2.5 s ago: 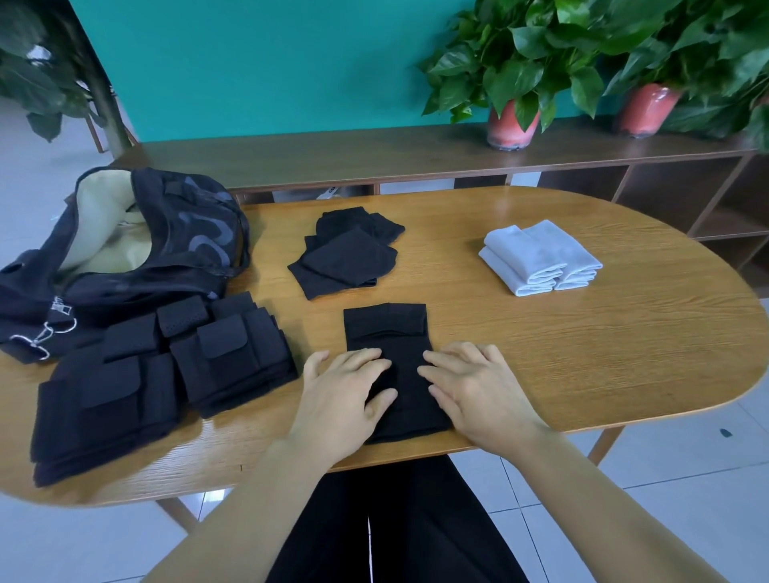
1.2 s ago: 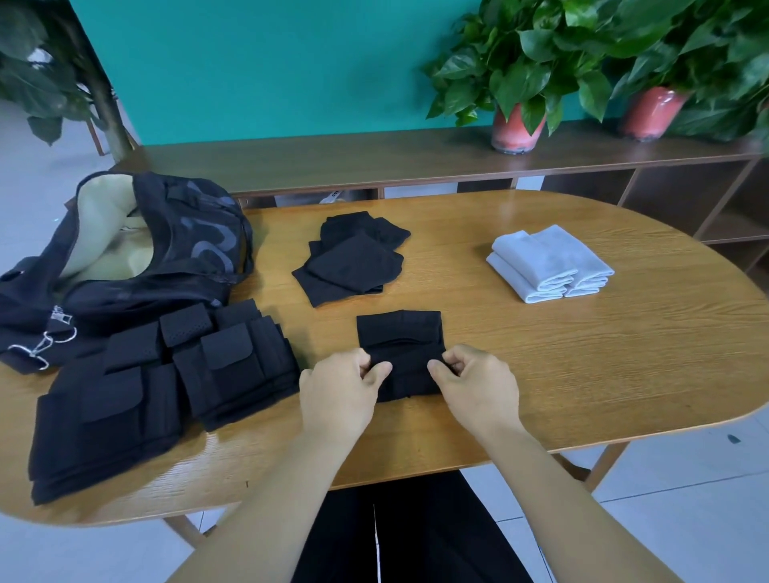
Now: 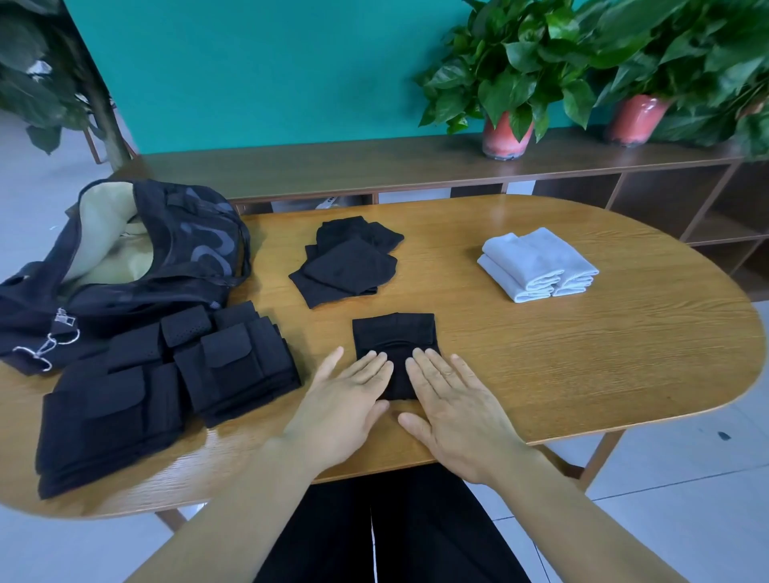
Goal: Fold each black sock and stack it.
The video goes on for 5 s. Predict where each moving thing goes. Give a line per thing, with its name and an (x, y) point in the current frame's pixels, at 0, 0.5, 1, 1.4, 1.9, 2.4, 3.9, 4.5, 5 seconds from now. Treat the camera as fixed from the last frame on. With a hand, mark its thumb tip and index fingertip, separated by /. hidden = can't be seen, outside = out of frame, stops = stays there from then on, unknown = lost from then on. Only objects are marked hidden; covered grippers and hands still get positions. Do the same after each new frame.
black sock: (395, 351) (396, 352) (397, 352) (401, 334) (399, 335) (396, 332) (422, 339) (473, 301) (478, 279)
left hand: (389, 390)/(395, 345) (382, 375)/(401, 349) (388, 385)/(405, 354) (373, 318)/(374, 331) (368, 314)/(358, 326) (378, 333)/(379, 288) (391, 320)/(381, 328) (455, 272)/(439, 262) (463, 256)/(463, 253)
right hand: (402, 405)/(420, 371) (428, 404)/(421, 360) (431, 373)/(416, 368) (425, 317)/(426, 331) (427, 309)/(441, 328) (412, 335)/(409, 308) (450, 327)/(451, 325) (505, 296)/(516, 297) (514, 286)/(517, 297)

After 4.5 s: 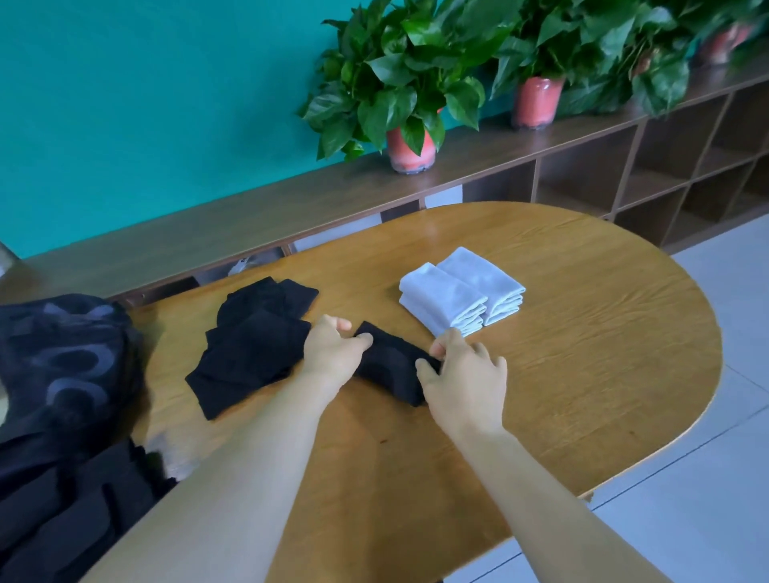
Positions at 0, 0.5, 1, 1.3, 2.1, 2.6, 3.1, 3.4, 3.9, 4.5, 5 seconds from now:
black sock: (394, 362) (400, 329) stops
black sock: (252, 356) (252, 356) (252, 356) (252, 356) (250, 353) (268, 415) (313, 454) (324, 451) (339, 475) (328, 481) (339, 481)
left hand: (369, 330)/(349, 322) (380, 302)/(379, 300) (381, 321)/(386, 310) (370, 313)/(378, 301) (174, 378)/(187, 348) (171, 393)/(194, 355) (221, 477)/(256, 448) (241, 511)/(281, 468) (267, 528)/(290, 496) (339, 561)/(295, 470) (278, 478)/(288, 452)
right hand: (425, 351)/(437, 350) (437, 330)/(441, 345) (410, 343)/(412, 351) (413, 341)/(414, 343) (264, 382)/(271, 385) (296, 421)/(296, 417) (358, 426)/(344, 410) (360, 408)/(349, 402) (360, 401)/(348, 372) (347, 548)/(355, 444) (364, 460)/(356, 415)

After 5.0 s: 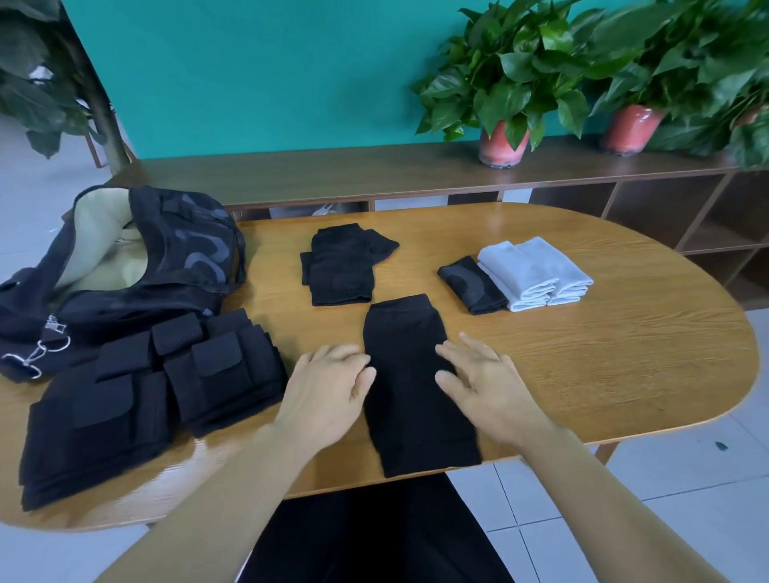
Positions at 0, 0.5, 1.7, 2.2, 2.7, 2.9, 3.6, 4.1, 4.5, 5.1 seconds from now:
black sock: (411, 382) (419, 396) (413, 378) (411, 374) (408, 360) (407, 357) (408, 358) (409, 356) (409, 355) (413, 344)
left hand: (375, 359)/(373, 350) (416, 349)/(394, 306) (428, 466)/(418, 436) (404, 428)/(399, 439) (389, 376)/(388, 383) (379, 365)/(376, 377) (378, 370)/(383, 362) (427, 426)/(406, 366) (383, 389)/(371, 344) (396, 354)/(388, 327)
right hand: (440, 367)/(435, 337) (407, 332)/(409, 300) (449, 405)/(441, 402) (451, 452)/(435, 408) (443, 374)/(462, 404) (439, 366)/(448, 389) (450, 358)/(465, 360) (436, 420)/(432, 364) (405, 439)/(408, 399) (456, 350)/(434, 331)

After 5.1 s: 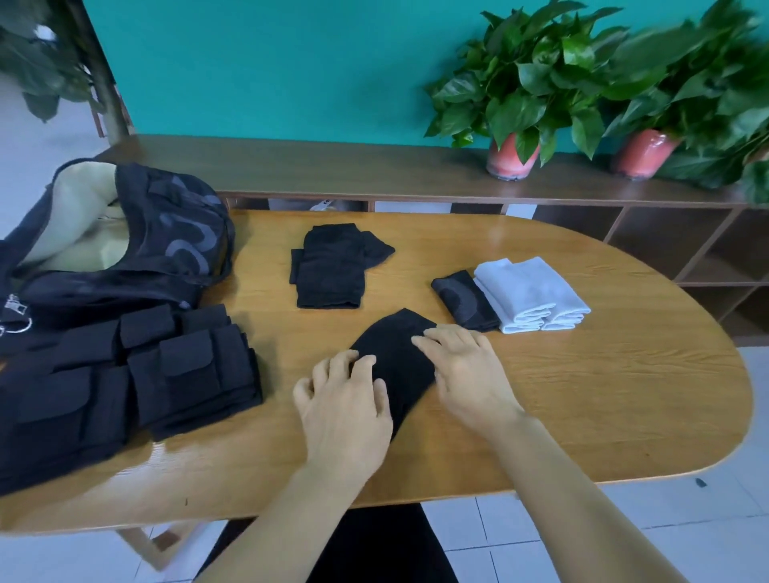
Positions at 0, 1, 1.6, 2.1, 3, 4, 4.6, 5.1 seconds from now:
black sock: (396, 361) (391, 372) (379, 369) (383, 375) (376, 385) (377, 367) stops
left hand: (377, 370)/(372, 340) (373, 379)/(386, 356) (402, 415)/(403, 397) (378, 395)/(377, 375) (360, 442)/(363, 428) (347, 368)/(341, 355) (342, 397)/(356, 363) (361, 402)/(370, 360)
right hand: (441, 370)/(420, 347) (434, 437)/(429, 398) (426, 361)/(398, 340) (429, 396)/(416, 376) (409, 462)/(395, 421) (408, 370)/(417, 385) (408, 396)/(410, 375) (394, 422)/(400, 366)

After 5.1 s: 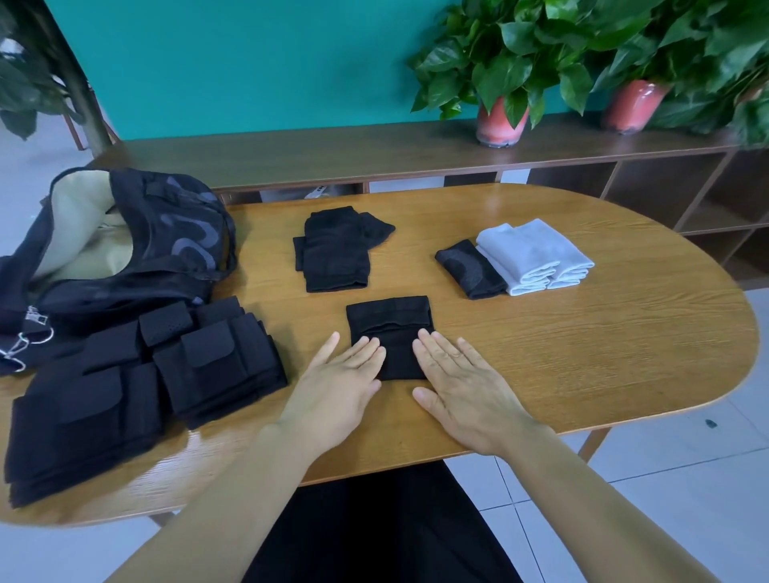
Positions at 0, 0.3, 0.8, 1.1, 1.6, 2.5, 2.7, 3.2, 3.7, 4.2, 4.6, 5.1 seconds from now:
black sock: (392, 335) (391, 333) (392, 340) (393, 334) (396, 317) (390, 317) (389, 319) (394, 323) (398, 321) (451, 286) (483, 252) (483, 259)
left hand: (382, 373)/(386, 333) (373, 356)/(391, 333) (383, 382)/(398, 335) (364, 346)/(380, 336) (365, 298)/(364, 302) (370, 319)/(380, 289) (367, 319)/(375, 299) (364, 317)/(351, 326) (369, 306)/(363, 297) (402, 261)/(419, 255) (449, 236)/(463, 219) (453, 241)/(477, 233)
right hand: (416, 387)/(416, 335) (417, 383)/(415, 342) (413, 369)/(399, 358) (426, 350)/(408, 339) (429, 299)/(435, 319) (393, 331)/(392, 298) (399, 326)/(401, 299) (424, 309)/(430, 300) (428, 316)/(434, 300) (486, 287)/(491, 282) (519, 262)/(507, 262) (518, 278)/(511, 286)

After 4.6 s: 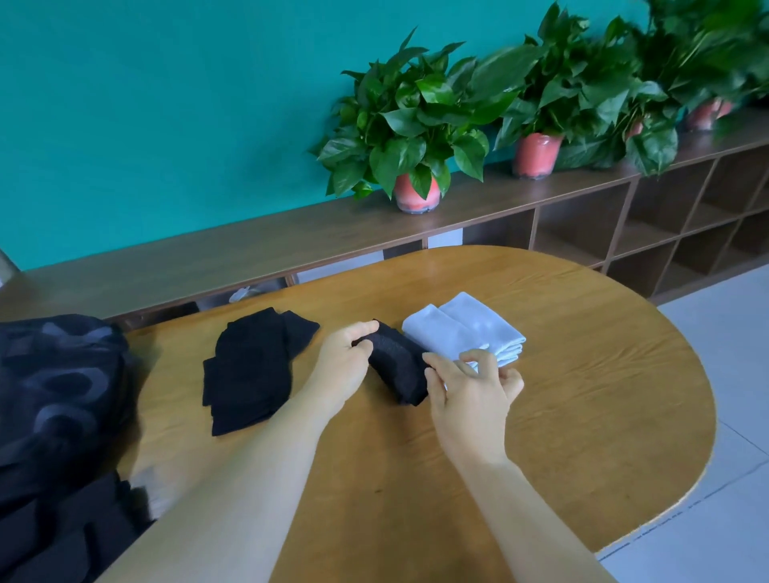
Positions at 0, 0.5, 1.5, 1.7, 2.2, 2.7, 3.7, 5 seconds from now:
black sock: (250, 369) (250, 369) (250, 369) (250, 369) (250, 369) (254, 367) (299, 440) (336, 491)
black sock: (297, 332) (297, 332) (297, 332) (297, 332) (297, 332) (297, 332) (217, 389) (221, 393)
left hand: (363, 342)/(377, 317) (377, 336)/(401, 323) (328, 365)/(327, 339) (261, 386)/(256, 356) (229, 391)/(215, 364) (221, 390)/(216, 367) (228, 422)/(225, 389) (276, 470)/(271, 424)
right hand: (439, 366)/(429, 362) (448, 373)/(442, 384) (395, 368)/(409, 349) (336, 397)/(350, 380) (267, 422)/(285, 419) (249, 430)/(252, 394) (298, 483)/(304, 474) (345, 500)/(345, 506)

